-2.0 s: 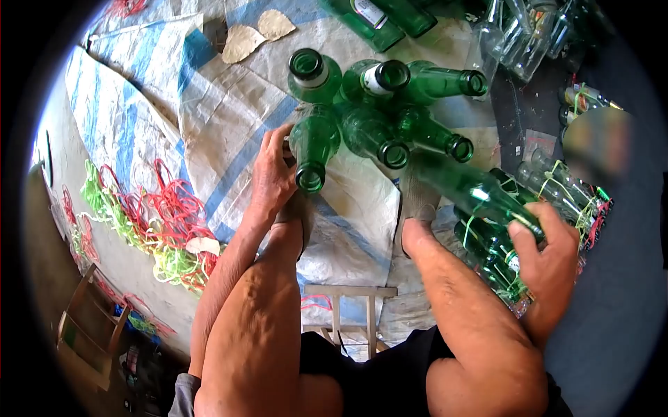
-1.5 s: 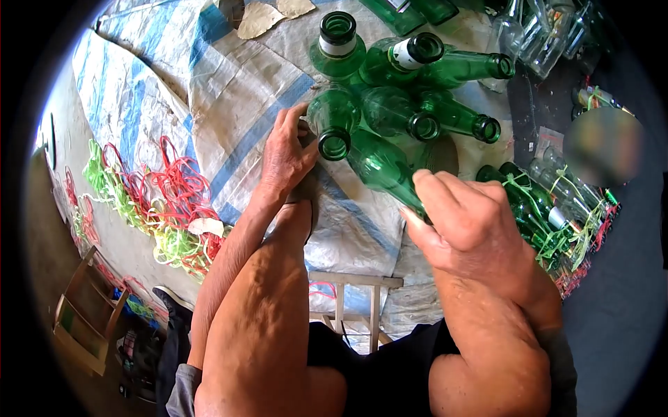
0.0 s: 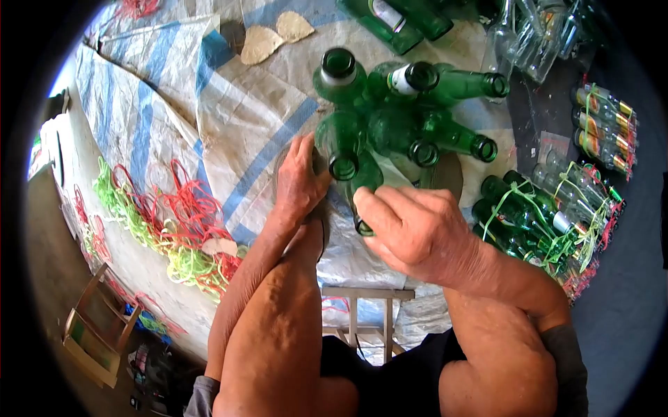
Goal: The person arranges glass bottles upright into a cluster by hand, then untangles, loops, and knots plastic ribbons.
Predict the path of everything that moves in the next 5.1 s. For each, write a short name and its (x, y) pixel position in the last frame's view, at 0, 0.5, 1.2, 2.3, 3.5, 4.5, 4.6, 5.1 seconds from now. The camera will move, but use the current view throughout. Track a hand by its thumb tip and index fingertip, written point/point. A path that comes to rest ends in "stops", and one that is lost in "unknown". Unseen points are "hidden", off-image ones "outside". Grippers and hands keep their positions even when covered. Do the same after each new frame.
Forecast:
green bottle with white labels: (384, 22) (384, 22) (384, 22) (361, 15) outside (465, 207) (444, 206) (409, 189)
left hand: (326, 166)/(321, 132) (327, 169)/(317, 135) (317, 163)/(313, 136) (317, 163)/(316, 132) (316, 163)/(320, 136) (325, 166)/(314, 154) stops
right hand: (380, 222)/(373, 204) (382, 251)/(379, 188) (482, 36)/(483, 27) (391, 46)/(402, 19) outside (434, 202)/(442, 177) (427, 191)/(429, 172) (400, 182)/(400, 164)

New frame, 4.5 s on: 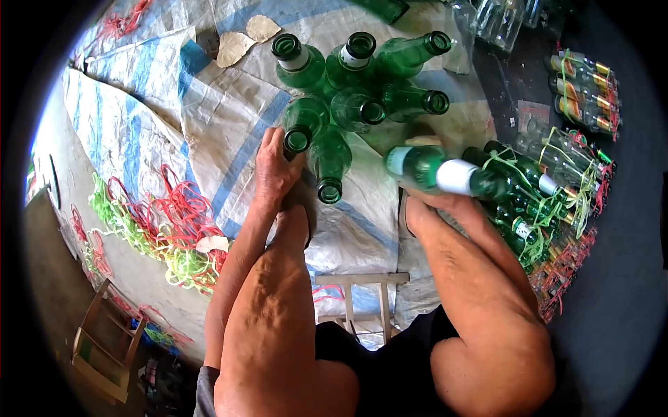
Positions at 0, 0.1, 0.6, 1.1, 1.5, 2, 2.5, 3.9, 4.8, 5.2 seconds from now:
green bottle with white labels: (436, 172) (416, 173) (378, 160) (381, 156) stops
green glass bottle: (386, 8) (386, 8) (386, 8) (386, 8) (386, 8) (386, 8) outside (380, 26) (450, 31) (473, 98)
left hand: (300, 152)/(289, 141) (299, 151)/(289, 139) (302, 150)/(291, 137) (298, 150)/(290, 137) (300, 151)/(292, 134) (298, 146)/(297, 134) (295, 145)/(292, 124) (297, 143)/(297, 129) (291, 146)/(292, 127) (296, 154)/(292, 138)
right hand: (407, 172)/(411, 147) (399, 163)/(398, 143) (372, 157)/(368, 138) (373, 153)/(373, 129) (390, 145)/(387, 130) (437, 58)/(441, 46) (380, 16)/outside (404, 46)/(412, 29) (443, 69)/(452, 47) (442, 135)/(448, 106)

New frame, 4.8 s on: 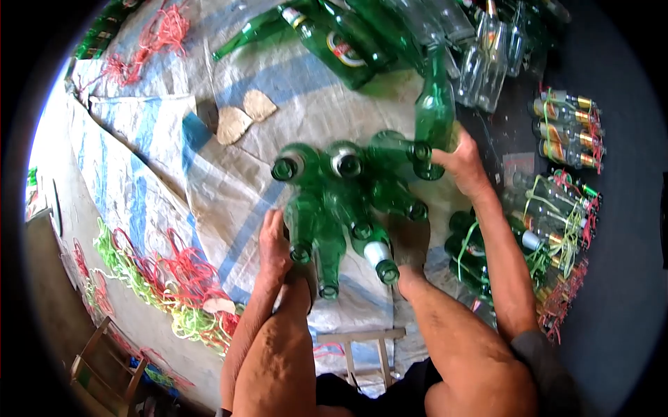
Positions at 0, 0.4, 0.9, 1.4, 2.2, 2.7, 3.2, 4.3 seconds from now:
green glass bottle: (434, 109) (455, 184) (423, 218) (411, 232) (414, 232) stops
green glass bottle: (257, 29) (257, 29) (257, 29) (257, 29) (257, 29) (257, 29) (257, 29) (244, 44)
left hand: (291, 227)/(292, 210) (296, 233)/(292, 220) (297, 234)/(287, 216) (296, 234)/(291, 222) (298, 231)/(295, 215) (250, 139)/(245, 123) (225, 56)/(216, 40) (199, 91)/(192, 109)
right hand: (427, 153)/(436, 126) (426, 218)/(432, 188) (396, 232)/(412, 199) (393, 227)/(403, 201) (401, 214)/(404, 192) (396, 219)/(405, 188) (396, 224)/(404, 192) (406, 227)/(413, 189)

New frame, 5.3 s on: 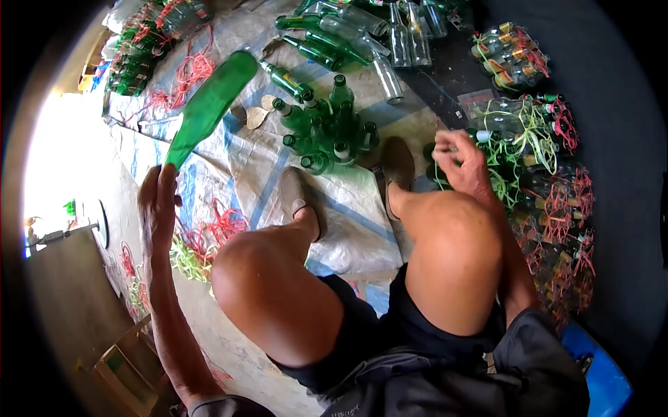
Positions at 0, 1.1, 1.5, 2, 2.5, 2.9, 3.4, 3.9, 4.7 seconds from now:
green glass bottle: (214, 100) (420, 114) (423, 118) (423, 124) (411, 137) stops
yellow-green plastic ribbon: (193, 261) (193, 261) (193, 261) (193, 261) (193, 261) (193, 261) (193, 261) (210, 315) (207, 297)
left hand: (165, 164)/(174, 181) (401, 93)/(381, 82) (387, 84)/(362, 81) (378, 89)/(353, 89) (279, 104)/(271, 105) (197, 262)/(192, 239) (272, 304)/(270, 299) (241, 309)/(235, 305) (226, 296)/(218, 289)
right hand: (437, 155)/(438, 136) (415, 114)/(426, 101) (421, 114)/(431, 110) (428, 111)/(439, 104) (446, 136)/(453, 120) (500, 154)/(496, 139) (435, 217)/(434, 186) (430, 205)/(432, 174) (447, 178)/(451, 151)

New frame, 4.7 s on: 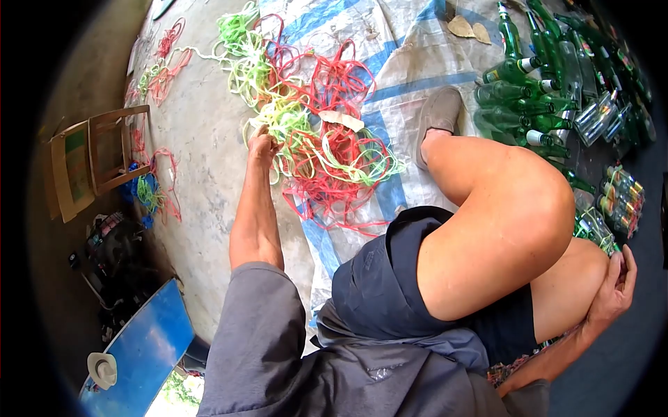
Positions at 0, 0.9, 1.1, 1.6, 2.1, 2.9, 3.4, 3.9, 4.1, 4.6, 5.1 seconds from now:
yellow-green plastic ribbon: (282, 123) (243, 168) (232, 161) (240, 150) (320, 176) (412, 246) (401, 257) (376, 235) (368, 226) (376, 217) (434, 215)
left hand: (273, 138)/(267, 124) (131, 175)/(127, 157) (98, 173)/(93, 154) unknown
right hand: (617, 257)/(624, 246) (611, 264)/(621, 252) (612, 269)/(622, 257) (614, 275)/(622, 262) (545, 398)/(553, 332) (508, 408)/(497, 392) (517, 405)/(520, 383) (591, 382)/(603, 353) (602, 372)/(614, 342) (618, 365)/(630, 340) unknown

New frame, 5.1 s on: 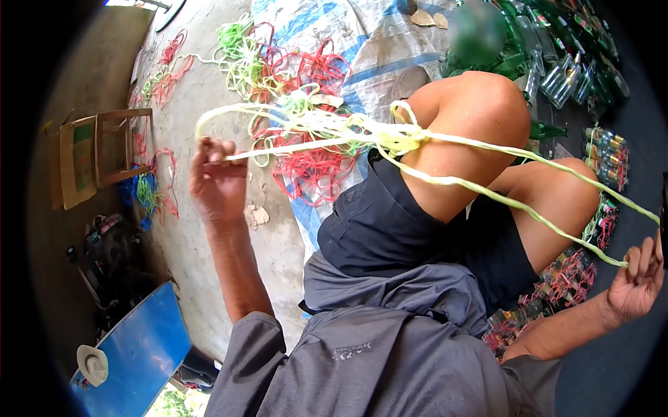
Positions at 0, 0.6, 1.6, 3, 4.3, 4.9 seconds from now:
yellow-green plastic ribbon: (397, 138) (463, 174) (430, 197) (454, 240) (491, 226) (468, 214)
left hand: (198, 150)/(207, 139) (170, 166)/(175, 158) (401, 208)/(417, 193) (427, 255)/(447, 249) (318, 144)/(321, 136) (190, 108)/(197, 97)
right hand: (662, 263)/(666, 233) (656, 273)/(658, 257) (615, 273)/(615, 256) (469, 242)/(466, 244) (606, 316)/(605, 301) (616, 285)/(613, 283)

